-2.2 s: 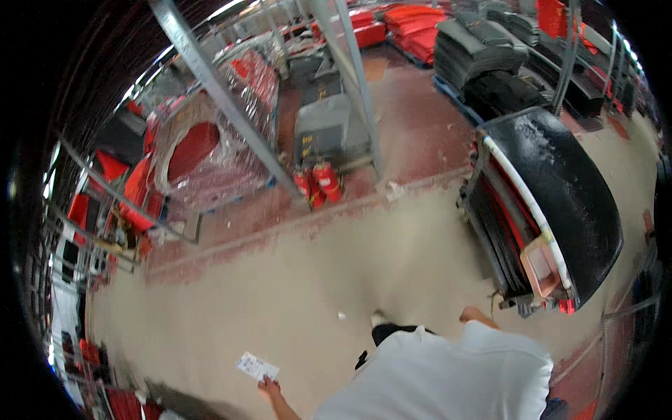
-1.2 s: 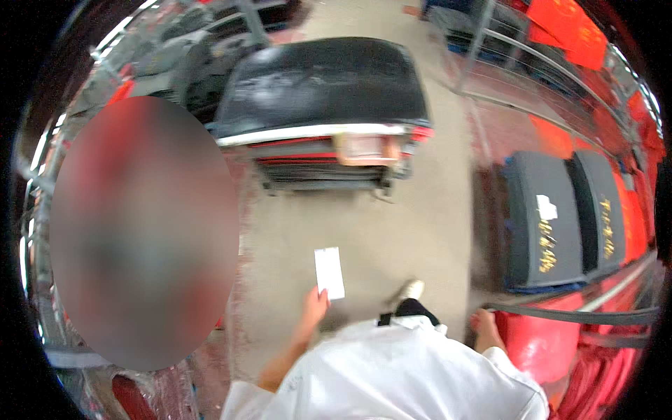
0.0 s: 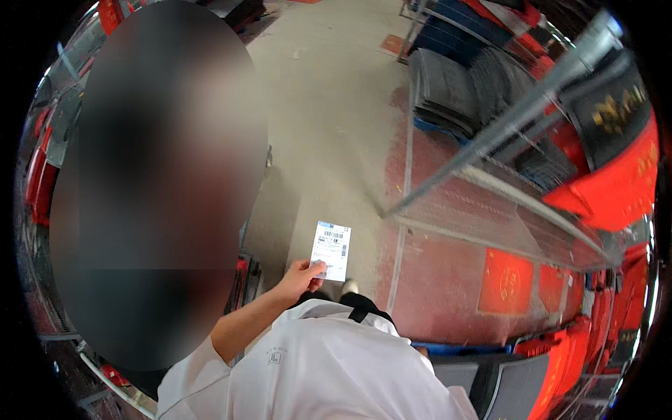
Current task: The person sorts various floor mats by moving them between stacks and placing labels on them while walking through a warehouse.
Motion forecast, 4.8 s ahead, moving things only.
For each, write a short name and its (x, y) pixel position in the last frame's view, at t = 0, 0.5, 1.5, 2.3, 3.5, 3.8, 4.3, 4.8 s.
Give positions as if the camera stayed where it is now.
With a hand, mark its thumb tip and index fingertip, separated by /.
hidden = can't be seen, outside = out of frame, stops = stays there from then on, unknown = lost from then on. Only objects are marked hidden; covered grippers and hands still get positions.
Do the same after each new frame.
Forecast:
shipping label with blue header: (331, 251) (266, 132) (208, 54) (161, 70) (93, 81) (87, 86) stops
left hand: (323, 264)/(324, 274) (268, 138)/(272, 143) (210, 53)/(210, 57) (166, 67)/(166, 69) (94, 80)/(94, 82) (87, 85)/(87, 86) stops
right hand: (410, 337)/(411, 338) (412, 149)/(412, 154) (294, 31)/(297, 33) (188, 15)/(188, 13) (119, 56)/(120, 57) (105, 68)/(106, 69) (93, 86)/(95, 86) (96, 66)/(97, 68)

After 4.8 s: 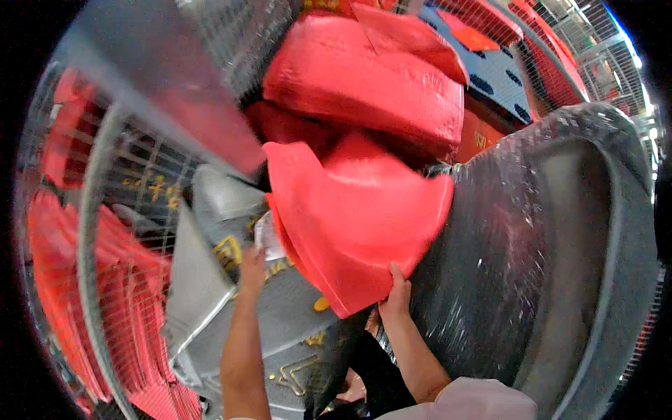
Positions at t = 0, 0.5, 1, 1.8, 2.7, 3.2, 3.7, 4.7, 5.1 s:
shipping label with blue header: (269, 236) outside hidden hidden hidden hidden hidden hidden hidden
left hand: (262, 255)/(260, 254) outside unknown

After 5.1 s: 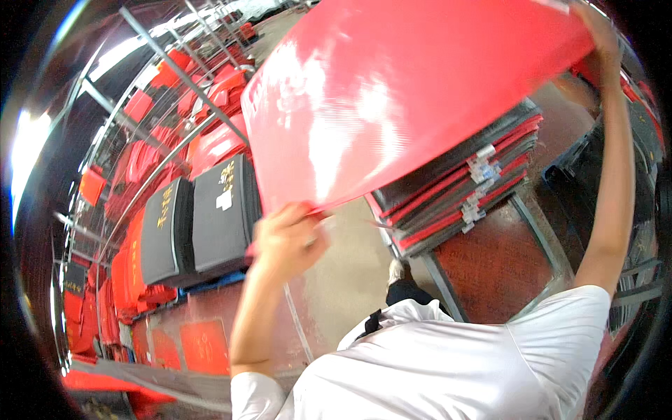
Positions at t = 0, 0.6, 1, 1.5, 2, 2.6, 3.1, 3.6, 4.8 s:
shipping label with blue header: (303, 321) (323, 163) (346, 146) (412, 185) (468, 174) (488, 184) stops
bright red mat with gold characters: (388, 89) (405, 119) (416, 115) (434, 114) (437, 117) (403, 132) stops
shipping label with yellow logo: hidden hidden hidden hidden hidden hidden hidden (228, 210) (189, 188)
bunch of shipping labels with orange logos: (224, 199) (224, 199) (224, 199) (224, 199) (224, 199) (224, 199) (224, 199) (224, 199) (191, 201)
left hand: (316, 232)/(316, 225) (325, 172)/(327, 172) (344, 154)/(348, 158) (395, 184)/(394, 183) (441, 146)/(441, 147) (335, 210)/(339, 206) (253, 246)/(255, 246) (241, 212)/(239, 211) (190, 196)/(195, 193)
right hand: (580, 33)/(578, 13) (480, 154)/(492, 159) (501, 151)/(512, 147) (418, 183)/(425, 172) (475, 186)/(474, 188) (419, 179)/(427, 169) (312, 167)/(310, 161) (234, 200)/(232, 201) (194, 182)/(195, 183)

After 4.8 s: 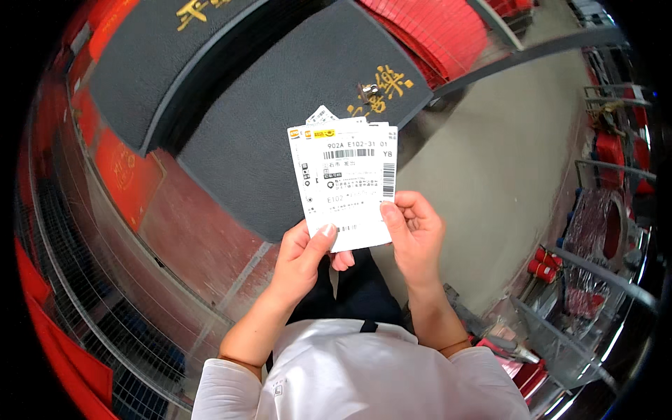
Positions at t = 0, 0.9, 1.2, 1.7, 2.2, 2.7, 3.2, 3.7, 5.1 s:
shipping label with yellow logo: (355, 187) (377, 328) (345, 332) hidden outside hidden hidden (570, 403) outside
bunch of shipping labels with orange logos: (307, 178) (377, 189) (438, 80) hidden outside hidden (633, 335) (571, 399) outside
left hand: (330, 225)/(346, 226) (297, 254)/(311, 270) (319, 94)/(309, 129) (659, 205)/(641, 238) outside/(433, 406) unknown
right hand: (387, 206)/(383, 199) (325, 363)/(395, 384) (254, 342)/(315, 384) outside outside/(425, 385) unknown

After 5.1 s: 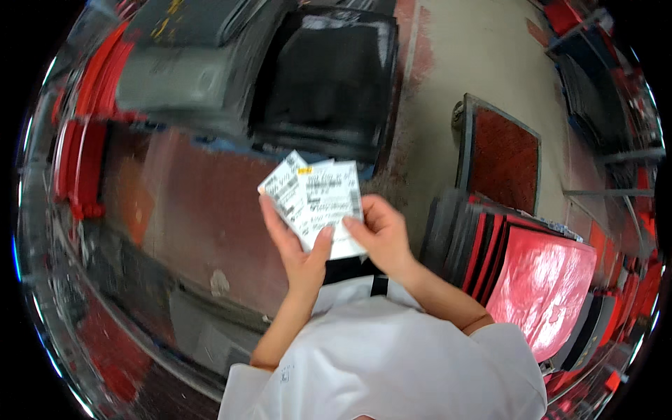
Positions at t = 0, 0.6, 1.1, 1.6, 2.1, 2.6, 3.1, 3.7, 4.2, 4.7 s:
dark red mat with black backing: (336, 94) (350, 181) (346, 161) (364, 134) (291, 114) (294, 165) hidden (518, 372) (522, 367) (537, 362)
shipping label with yellow logo: (334, 208) (294, 220) (305, 201) (321, 235) (241, 237) hidden hidden (450, 366) (541, 297) (536, 339)
bunch of shipping labels with orange logos: (288, 194) (274, 213) (285, 194) (302, 227) (207, 202) hidden hidden (455, 352) (557, 286) (549, 317)
left hand: (328, 229)/(274, 198) (291, 230)/(292, 229) (305, 206)/(308, 208) (320, 244)/(319, 242) (209, 215)/(181, 197) unknown
right hand: (347, 219)/(348, 211) (371, 194)/(389, 194) (347, 180)/(349, 187) (378, 244)/(379, 240) (258, 76)/(268, 78) unknown

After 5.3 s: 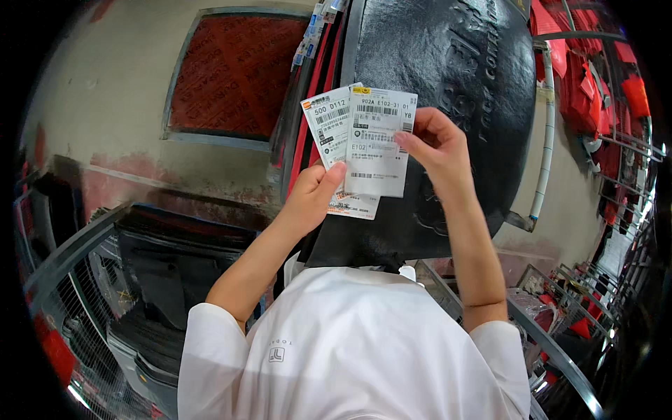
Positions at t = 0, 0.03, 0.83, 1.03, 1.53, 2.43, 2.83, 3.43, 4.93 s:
shipping label with yellow logo: (380, 143) (379, 142) (340, 21) (323, 19) (323, 19) hidden hidden hidden hidden
bunch of shipping labels with orange logos: (331, 136) (330, 136) (343, 158) (286, 146) (243, 236) (59, 217) (49, 202) hidden hidden
left hand: (343, 165)/(356, 173) (343, 166)/(356, 175) (329, 176)/(330, 178) (291, 171)/(298, 161) (251, 293)/(273, 286) (63, 239)/(69, 231) (55, 200)/(58, 199) unknown
right hand: (398, 137)/(402, 123) (398, 136)/(401, 123) (352, 10)/(344, 6) (340, 79)/(331, 68) (279, 247)/(270, 230) (62, 211)/(68, 208) (52, 181)/(57, 173) (173, 35)/(176, 37) unknown

